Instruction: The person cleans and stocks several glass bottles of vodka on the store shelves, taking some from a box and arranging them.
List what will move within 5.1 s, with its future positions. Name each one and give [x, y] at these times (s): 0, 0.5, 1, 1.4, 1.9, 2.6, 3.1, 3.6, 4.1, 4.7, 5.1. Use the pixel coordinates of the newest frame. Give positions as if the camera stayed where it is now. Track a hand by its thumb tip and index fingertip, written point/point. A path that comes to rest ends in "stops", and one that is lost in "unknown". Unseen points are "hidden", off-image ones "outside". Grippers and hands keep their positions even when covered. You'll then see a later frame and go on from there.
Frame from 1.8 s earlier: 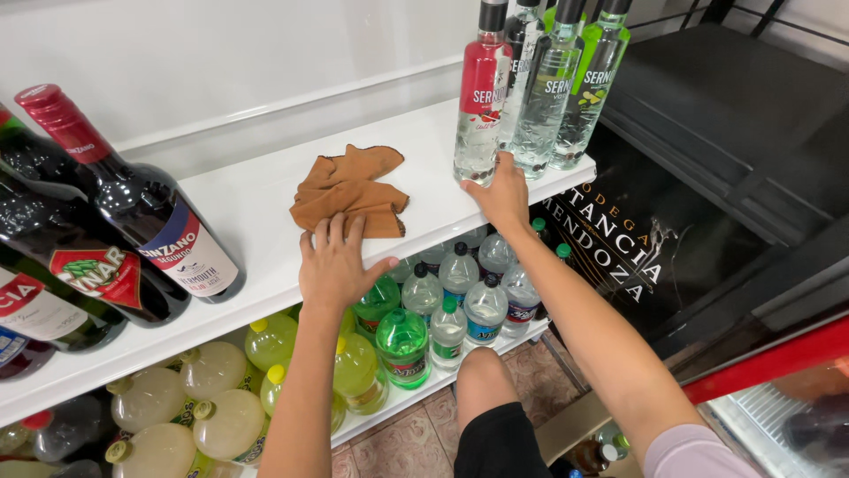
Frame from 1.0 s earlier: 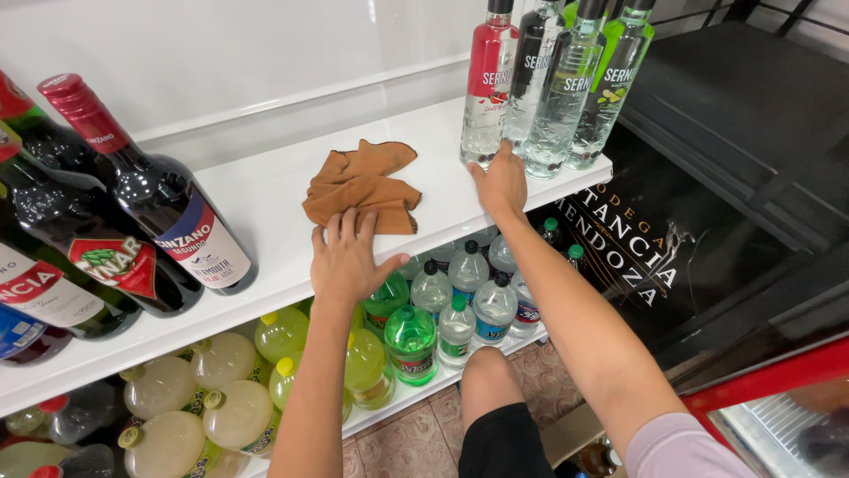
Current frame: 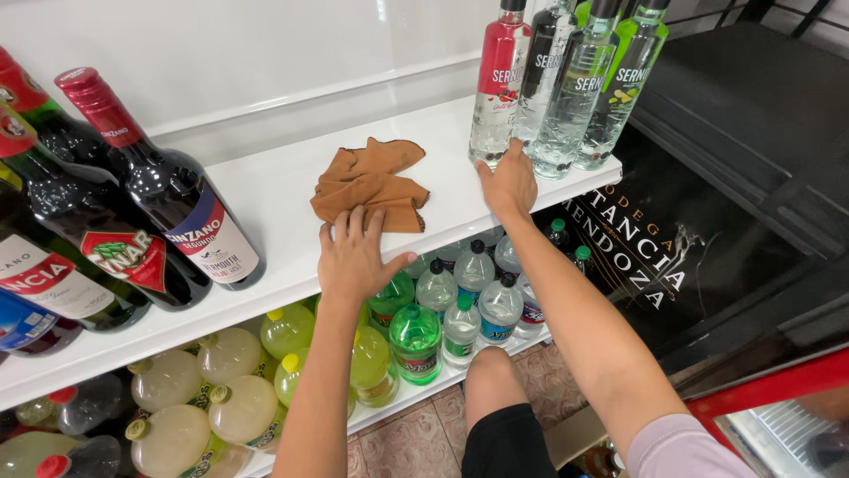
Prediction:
red-label vodka bottle: [500, 81] [495, 126] stops
orange-brown cleaning cloth: [370, 186] [370, 186] [370, 186] [370, 186] [370, 186] [370, 186] [370, 186] [370, 186] [370, 186] [381, 180] [393, 197]
left hand: [414, 263]/[381, 218] [416, 265]/[384, 212] [510, 382]/[500, 354] [557, 456]/[538, 442] [555, 452]/[533, 444] [548, 442]/[526, 440] outside/[599, 474] outside outside outside outside/[385, 475]
right hand: [482, 171]/[515, 152] [505, 253]/[530, 227] outside outside outside outside outside [830, 460]/[803, 472] [570, 414]/[531, 405] [320, 208]/[332, 179] [367, 249]/[371, 257]

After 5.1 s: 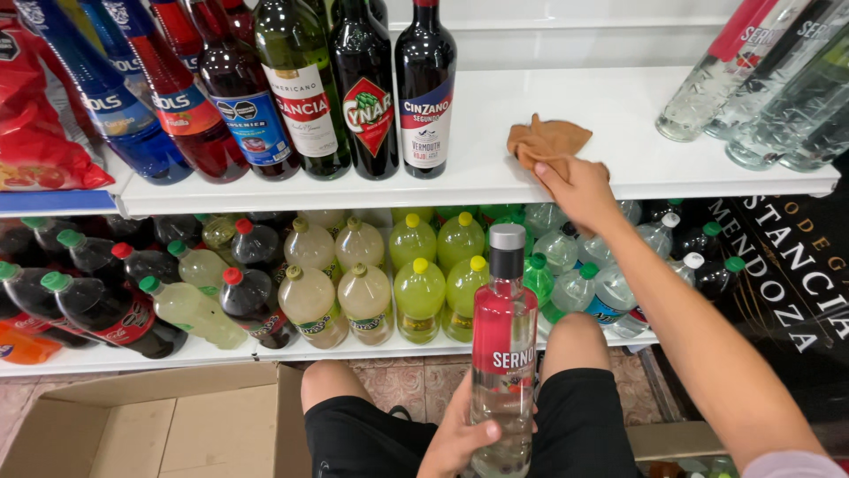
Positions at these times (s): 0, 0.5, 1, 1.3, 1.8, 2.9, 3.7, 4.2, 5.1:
red-label vodka bottle: [504, 361] [573, 360] [577, 387] [583, 375] [583, 355] [545, 399] [554, 392] [544, 380] [545, 399]
orange-brown cleaning cloth: [549, 146] [590, 347] [586, 372] [582, 357] [575, 379] [504, 466] [551, 417] [551, 436] [553, 457]
left hand: [502, 432]/[509, 369] [563, 436]/[573, 373] [561, 464]/[582, 413] [566, 464]/[562, 375] [552, 441]/[546, 352] [547, 300]/[563, 290] [584, 326]/[568, 340] [555, 316]/[544, 325] [568, 333]/[557, 340]
right hand: [545, 172]/[539, 184] [622, 378]/[636, 312] [633, 358]/[605, 314] [603, 368]/[631, 294] [578, 378]/[603, 321] outside [581, 370]/[560, 333] [570, 399]/[543, 360] [574, 455]/[537, 365]

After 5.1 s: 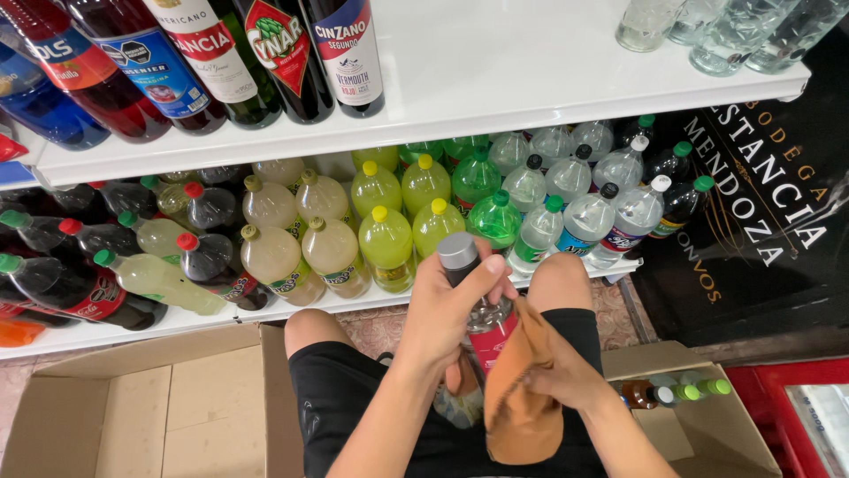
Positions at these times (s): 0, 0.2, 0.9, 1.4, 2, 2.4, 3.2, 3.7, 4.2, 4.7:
red-label vodka bottle: [491, 335] [497, 359] [486, 324] [489, 326] [489, 347] [476, 328] [434, 351] [412, 354] [481, 339] [561, 321]
orange-brown cleaning cloth: [521, 388] [532, 415] [517, 390] [514, 354] [523, 382] [508, 353] [493, 120] [473, 99] [480, 99] [480, 99]
left hand: [503, 266]/[494, 275] [481, 259]/[476, 267] [475, 216]/[467, 247] [516, 262]/[504, 301] [479, 270]/[473, 308] [475, 286]/[463, 323] [443, 334]/[430, 358] [456, 333]/[441, 357] [504, 297]/[486, 326] [614, 288]/[595, 273]
right hand: [523, 384]/[495, 303] [533, 365]/[541, 362] [518, 379]/[503, 325] [513, 296]/[495, 283] [517, 317]/[514, 324] [492, 302]/[488, 311] [490, 90]/[511, 64] [473, 81]/[502, 40] [475, 395]/[470, 310] [517, 350]/[563, 297]

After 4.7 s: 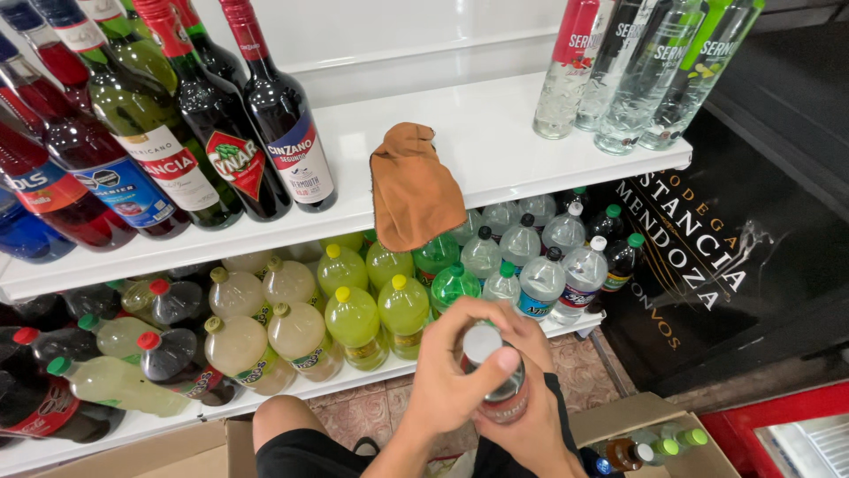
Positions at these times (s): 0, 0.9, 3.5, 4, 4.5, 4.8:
red-label vodka bottle: [499, 385] [587, 97] [598, 74] stops
left hand: [515, 353]/[505, 340] [429, 414]/[434, 423] unknown
right hand: [473, 418]/[510, 359] [543, 137]/[597, 106] [569, 95]/[625, 64] [598, 74]/[648, 42] stops

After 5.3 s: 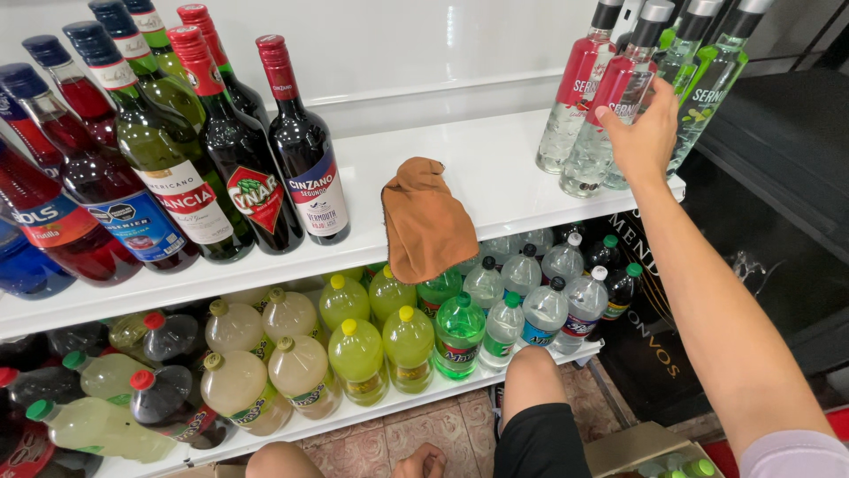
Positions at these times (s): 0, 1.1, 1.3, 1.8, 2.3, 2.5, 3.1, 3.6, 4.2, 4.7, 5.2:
left hand: [445, 465]/[443, 468] [440, 467]/[441, 471] [442, 464]/[442, 468] [457, 474]/outside [477, 460]/[481, 474] [524, 446]/[529, 462] [584, 467]/[578, 472] [577, 459]/[572, 464] stops
right hand: [602, 116]/[651, 90] [613, 175]/[636, 164] [598, 283]/[608, 274] outside outside outside outside outside outside/[674, 477] outside outside

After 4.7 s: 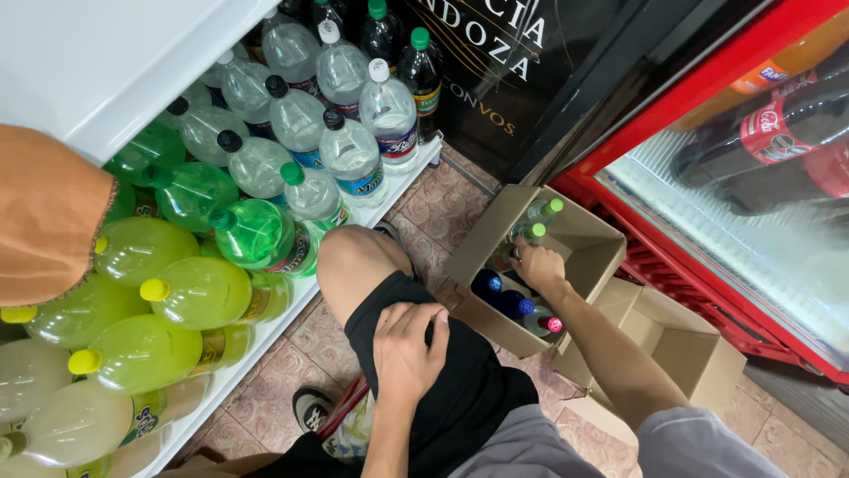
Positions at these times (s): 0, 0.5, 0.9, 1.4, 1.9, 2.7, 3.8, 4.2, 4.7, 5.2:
orange-label vodka bottle: [508, 260] [524, 271] [565, 275] [657, 266] [507, 428] [261, 445] [243, 440] [255, 455] outside [274, 468]
orange-brown cleaning cloth: [48, 215] [48, 215] [48, 215] [48, 215] [48, 215] [48, 215] [242, 265] [260, 317] [279, 400] [225, 420]
left hand: [441, 320]/[444, 323] [440, 324]/[443, 327] [437, 328]/[440, 327] [444, 333]/[448, 334] [389, 413]/[432, 358] outside/[317, 425] outside/[304, 424] outside/[258, 416] outside/[309, 419] [300, 454]/[371, 393]
right hand: [511, 266]/[522, 250] [537, 282]/[547, 272] [586, 273]/[599, 274] [723, 233]/[735, 254] [592, 343]/[562, 311] outside [266, 458]/[266, 467] [185, 401]/[178, 292] [178, 408]/[116, 428] outside

